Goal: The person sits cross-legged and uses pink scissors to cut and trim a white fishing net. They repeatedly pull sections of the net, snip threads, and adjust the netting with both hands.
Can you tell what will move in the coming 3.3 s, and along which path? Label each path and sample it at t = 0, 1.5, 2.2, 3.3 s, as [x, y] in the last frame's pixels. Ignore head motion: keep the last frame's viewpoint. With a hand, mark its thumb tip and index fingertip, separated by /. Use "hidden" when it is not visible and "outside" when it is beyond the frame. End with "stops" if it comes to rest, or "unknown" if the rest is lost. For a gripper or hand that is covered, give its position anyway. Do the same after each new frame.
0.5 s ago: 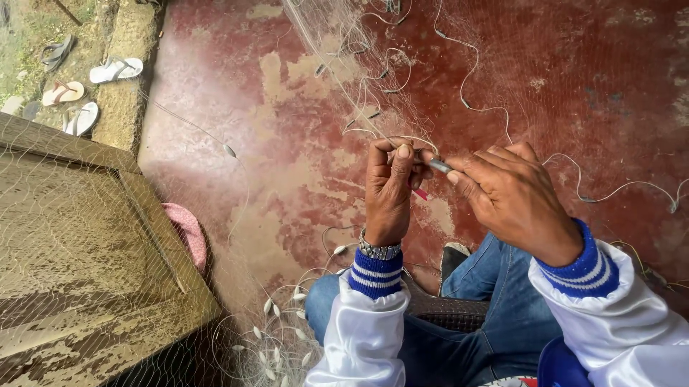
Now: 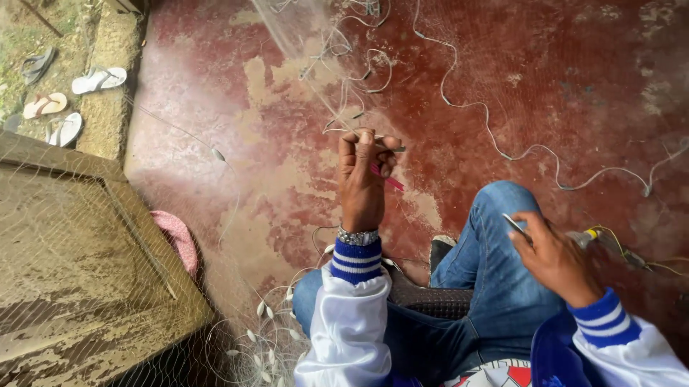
pink-handled tool: [388, 178] [383, 189] [375, 187] [366, 179]
small gray metal sinker: [515, 225] [422, 161] [453, 165] [447, 162]
white fishing net with cord: [347, 110] [358, 128] stops
left hand: [367, 138]/[370, 140] [371, 159]/[377, 155] [370, 157]/[370, 144] [389, 164]/[370, 156]
right hand: [512, 236]/[513, 215] [445, 145]/[423, 147] [482, 147]/[463, 145] [479, 147]/[462, 143]

